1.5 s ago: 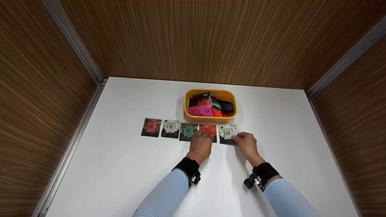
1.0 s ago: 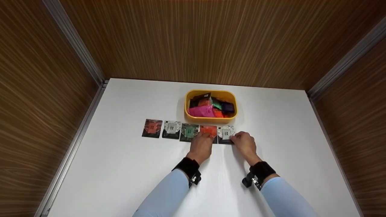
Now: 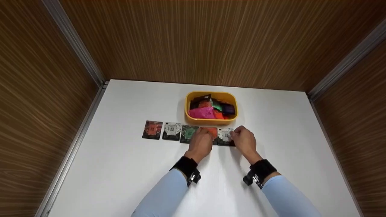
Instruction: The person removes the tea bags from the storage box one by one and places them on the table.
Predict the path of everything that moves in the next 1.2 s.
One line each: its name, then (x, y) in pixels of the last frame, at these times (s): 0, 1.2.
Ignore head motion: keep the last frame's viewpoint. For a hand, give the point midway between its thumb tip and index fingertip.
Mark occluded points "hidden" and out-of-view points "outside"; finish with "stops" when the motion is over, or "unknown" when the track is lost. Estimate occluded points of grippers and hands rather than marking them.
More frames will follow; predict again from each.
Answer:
left hand: (214, 137) (211, 111)
right hand: (235, 131) (218, 110)

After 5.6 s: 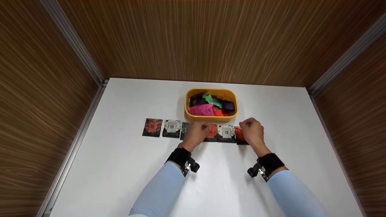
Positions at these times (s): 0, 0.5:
left hand: (213, 127) (208, 113)
right hand: (245, 122) (221, 111)

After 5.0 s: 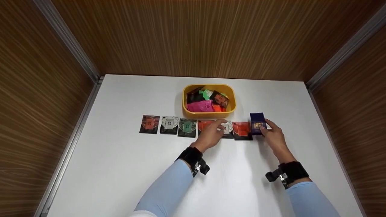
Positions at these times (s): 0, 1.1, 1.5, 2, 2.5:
left hand: (229, 124) (227, 129) (226, 130) (213, 115) (204, 103)
right hand: (266, 121) (268, 130) (269, 129) (241, 112) (215, 105)

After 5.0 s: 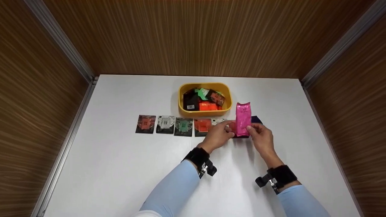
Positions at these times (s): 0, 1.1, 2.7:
pink tea packet: (243, 119) (271, 124) (271, 124)
left hand: (236, 127) (216, 130) (202, 108)
right hand: (252, 124) (282, 128) (217, 98)

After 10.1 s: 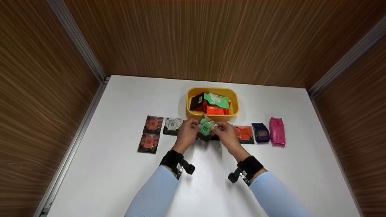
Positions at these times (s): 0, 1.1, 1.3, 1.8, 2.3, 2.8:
green and black tea bag: (206, 128) (170, 146) (169, 145) (170, 144) (168, 139) (168, 139)
left hand: (204, 124) (167, 144) (165, 144) (165, 143) (173, 133) (201, 110)
right hand: (216, 125) (211, 138) (212, 138) (213, 138) (216, 128) (212, 105)

